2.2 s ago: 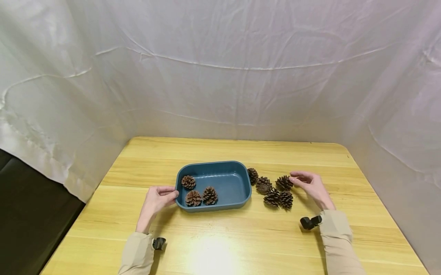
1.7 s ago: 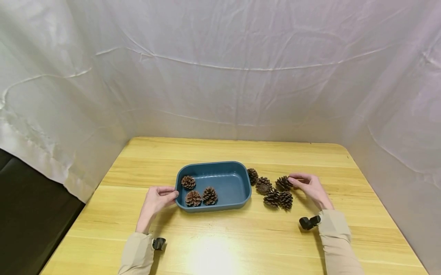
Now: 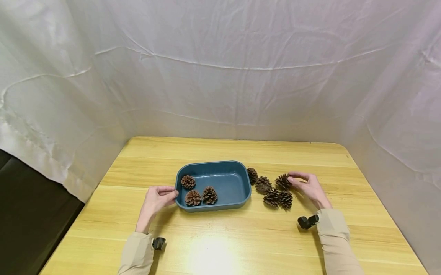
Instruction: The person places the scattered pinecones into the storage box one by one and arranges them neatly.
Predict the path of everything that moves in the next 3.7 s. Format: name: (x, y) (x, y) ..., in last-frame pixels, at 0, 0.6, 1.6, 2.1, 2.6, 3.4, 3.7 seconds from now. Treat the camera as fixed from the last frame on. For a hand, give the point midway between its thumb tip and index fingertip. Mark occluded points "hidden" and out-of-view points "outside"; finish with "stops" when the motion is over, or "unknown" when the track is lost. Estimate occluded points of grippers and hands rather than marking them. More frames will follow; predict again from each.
brown pinecone: (283, 183) (283, 179) (281, 174) (275, 172) (272, 170) (261, 164) (256, 162)
right hand: (290, 176) (290, 174) (287, 169) (281, 167) (278, 164) (264, 160) (259, 158)

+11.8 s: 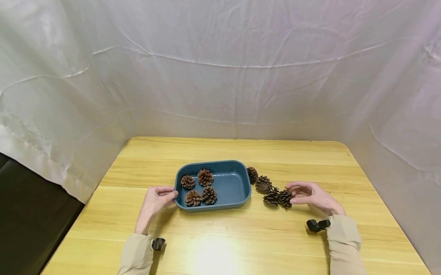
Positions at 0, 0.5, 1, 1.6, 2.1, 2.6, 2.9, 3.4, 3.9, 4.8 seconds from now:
brown pinecone: (285, 199) (285, 199) (286, 197) (286, 196) (288, 193) (290, 190) (290, 187) (288, 184) (284, 181) (270, 175)
right hand: (291, 195) (288, 198) (288, 196) (289, 196) (289, 193) (291, 190) (291, 186) (288, 182) (283, 179) (267, 175)

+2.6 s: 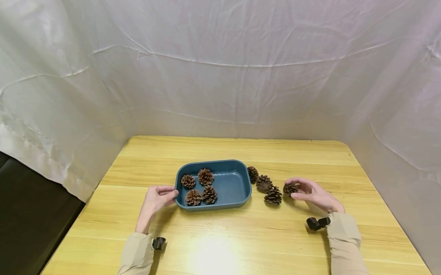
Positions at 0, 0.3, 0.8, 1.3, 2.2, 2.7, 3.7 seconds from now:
brown pinecone: (290, 189) (291, 186) (288, 183) (284, 181) (270, 175) (261, 170) (245, 161)
right hand: (291, 189) (291, 186) (288, 181) (284, 178) (268, 175) (258, 170) (243, 162)

